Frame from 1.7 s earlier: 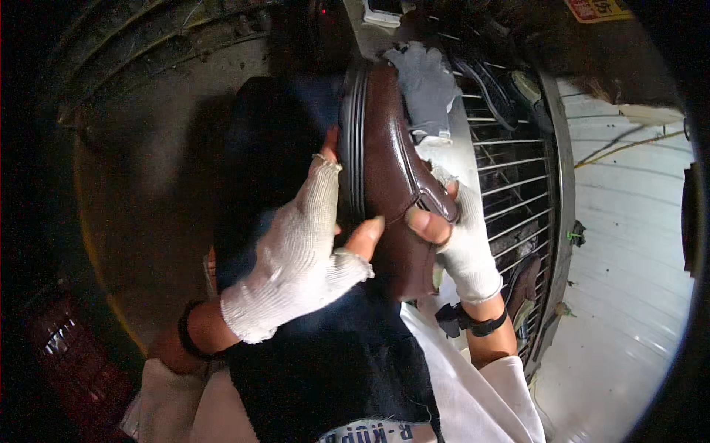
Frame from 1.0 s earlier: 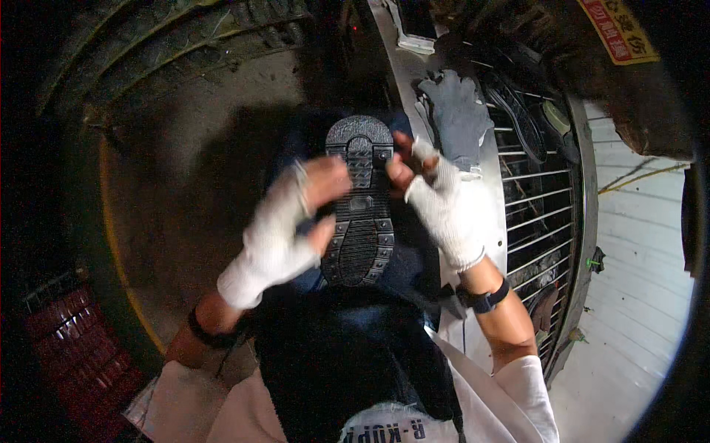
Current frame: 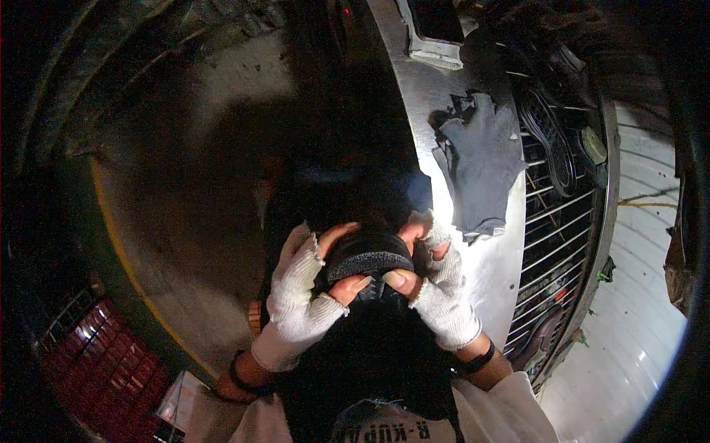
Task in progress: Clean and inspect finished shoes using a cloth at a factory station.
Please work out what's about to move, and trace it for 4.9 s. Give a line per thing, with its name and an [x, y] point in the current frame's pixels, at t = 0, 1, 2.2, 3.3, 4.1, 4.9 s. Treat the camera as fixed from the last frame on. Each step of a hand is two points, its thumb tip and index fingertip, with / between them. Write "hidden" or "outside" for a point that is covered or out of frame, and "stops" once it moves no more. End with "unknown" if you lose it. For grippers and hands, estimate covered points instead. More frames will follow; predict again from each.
brown leather shoe: [369, 238] [400, 378] [358, 365] [408, 296] [555, 323] [555, 323]
black rubber sole: [549, 142] [549, 142] [549, 142] [549, 142] [549, 142] [394, 235]
left hand: [360, 276]/[347, 227] [363, 385]/[338, 376] [328, 406]/[269, 320] [341, 355]/[329, 306] [326, 271]/[345, 254] [431, 345]/[446, 323]
right hand: [383, 277]/[400, 238] [542, 433]/[471, 362] [384, 421]/[404, 348] [442, 353]/[417, 293] [537, 268]/[554, 252] [579, 261]/[545, 239]

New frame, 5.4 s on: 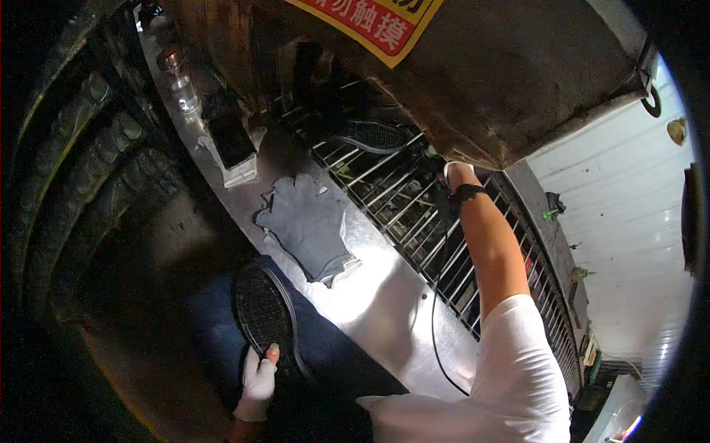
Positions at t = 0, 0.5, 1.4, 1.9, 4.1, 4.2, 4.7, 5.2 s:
black leather shoe: [435, 164] [414, 269] [300, 370] [250, 408] outside [212, 434] [273, 410] [255, 399]
black rubber sole: [267, 319] [277, 326] [276, 327] [252, 320] [267, 309] [237, 283] [292, 316] [290, 331]
left hand: [271, 351]/[268, 334] [247, 353]/[223, 325] [221, 300]/[211, 273] [143, 337]/[192, 293] [275, 409]/[204, 345] [238, 395]/[162, 343] [289, 412]/[232, 372] [266, 405]/[281, 394]
right hand: [450, 140]/[441, 141] [451, 269]/[409, 258] [335, 338]/[322, 327] [289, 369]/[275, 373] [296, 439]/[259, 346] [290, 433]/[273, 346] [321, 390]/[323, 338] [274, 337]/[261, 302]

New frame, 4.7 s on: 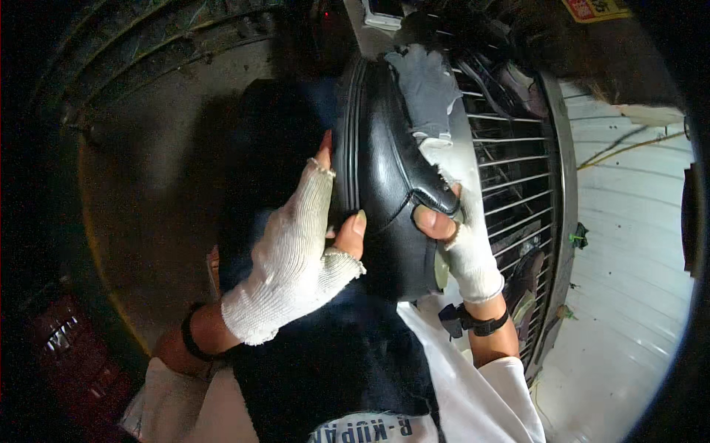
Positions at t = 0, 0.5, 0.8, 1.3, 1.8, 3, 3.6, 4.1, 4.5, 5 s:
black leather shoe: [394, 183] [334, 180] [314, 142] [324, 129] [334, 85] [530, 181] [316, 225] [315, 208] [413, 176] [535, 257]
black rubber sole: [349, 172] [333, 184] [321, 167] [327, 204] [331, 127] [474, 209] [348, 198] [347, 149] [335, 161] hidden
left hand: [360, 227]/[332, 138] [307, 226]/[339, 216] [303, 134]/[300, 90] [307, 239]/[320, 190] [321, 136]/[315, 104] [330, 224]/[327, 146] [231, 125]/[321, 125] [257, 173]/[251, 134] [296, 123]/[314, 108] [262, 153]/[279, 154]
right hand: [413, 214]/[423, 173] [375, 146]/[368, 116] [359, 116]/[360, 98] [357, 242]/[359, 196] [343, 138]/[357, 109] [557, 156]/[433, 115] [346, 222]/[356, 221] [301, 216]/[355, 94] [396, 196]/[389, 189] [525, 266]/[540, 261]

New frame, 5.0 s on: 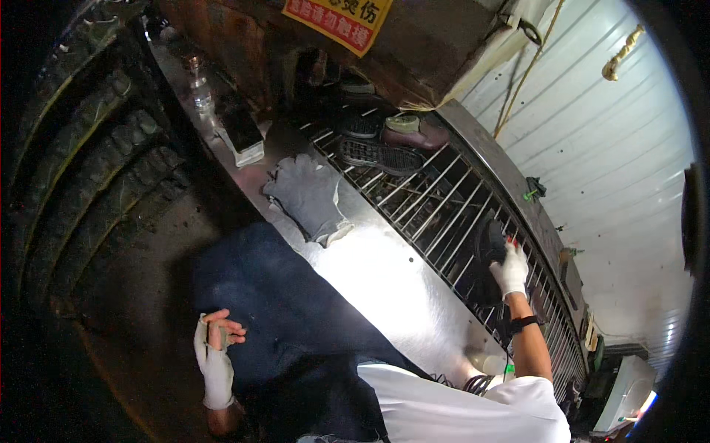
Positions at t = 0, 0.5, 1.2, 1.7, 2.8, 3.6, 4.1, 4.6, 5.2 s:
black leather shoe: [490, 253] [502, 284] stops
brown leather shoe: [415, 132] [415, 132] [415, 132] [415, 143] [348, 265] [331, 276] [275, 310] [258, 315] [218, 363]
black rubber sole: [379, 156] [379, 166] [274, 304] [279, 290] [281, 324] [260, 314] [223, 308] [225, 253] [212, 300]
left hand: [213, 318]/[227, 309] [237, 314]/[246, 305] [267, 314]/[268, 298] [282, 309]/[275, 299] [254, 271]/[243, 238] [221, 263]/[245, 244] [171, 257]/[213, 220] [177, 265]/[230, 226] [193, 373]/[161, 277]
right hand: [494, 260]/[506, 244] [405, 195]/[408, 177] [366, 191]/[363, 164] [421, 161]/[414, 137] [380, 308]/[363, 272] [351, 269]/[335, 261] [296, 284]/[278, 297] [290, 292]/[279, 303] [249, 333]/[271, 350]

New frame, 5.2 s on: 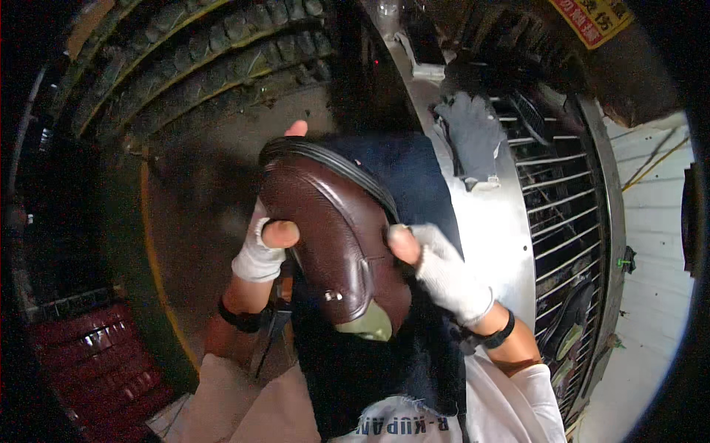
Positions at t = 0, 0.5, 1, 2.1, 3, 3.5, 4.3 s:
brown leather shoe: [335, 244] [375, 265] [444, 267] [445, 255] [393, 209] [393, 160] [427, 243]
black rubber sole: [353, 175] [390, 213] [412, 230] [437, 248] [407, 285] [401, 215] [426, 303]
left hand: [301, 242]/[301, 127] [302, 257]/[337, 167] [446, 268]/[437, 172] [411, 272]/[436, 224] [388, 301]/[396, 261] [390, 205]/[381, 173] [428, 294]/[436, 199]
right hand: [389, 227]/[387, 258] [422, 267]/[414, 228] [439, 250]/[427, 187] [477, 223]/[449, 184] [425, 294]/[425, 259] [405, 197]/[413, 171] [489, 227]/[446, 235]

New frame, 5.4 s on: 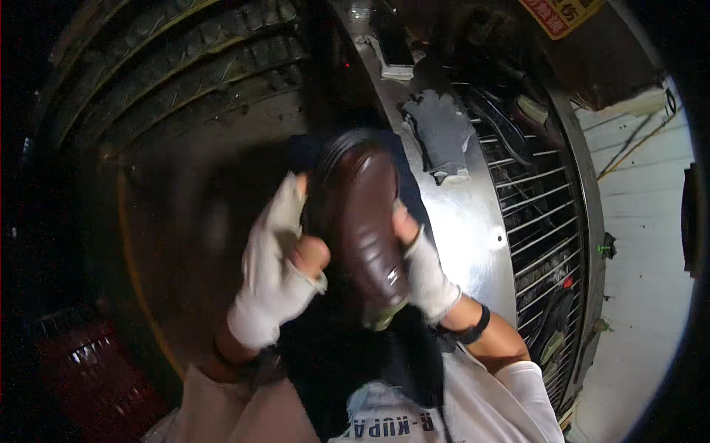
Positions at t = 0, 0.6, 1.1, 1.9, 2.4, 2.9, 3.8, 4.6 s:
brown leather shoe: [364, 227] [395, 246] [562, 284] hidden hidden hidden [552, 317] [552, 317]
black rubber sole: [322, 199] [370, 267] hidden hidden hidden hidden hidden hidden
brown leather shoe: [538, 119] [538, 119] [538, 119] [538, 119] [538, 119] [532, 134] [367, 225] [445, 201]
black rubber sole: [505, 130] [505, 130] [505, 130] [495, 205] [364, 207] [369, 198] [398, 169] [356, 207]
left hand: [320, 229]/[304, 156] [404, 204]/[389, 140] [379, 233]/[370, 228] [460, 258]/[465, 190] [364, 217]/[358, 202] [366, 218]/[360, 202] [296, 149]/[375, 128] [322, 127]/[379, 122]
right hand: [396, 209]/[366, 190] [408, 234]/[393, 214] [551, 283]/[568, 269] [555, 144]/[529, 139] [533, 139]/[522, 145] [545, 125]/[536, 123] [446, 233]/[387, 216] [490, 195]/[445, 191]

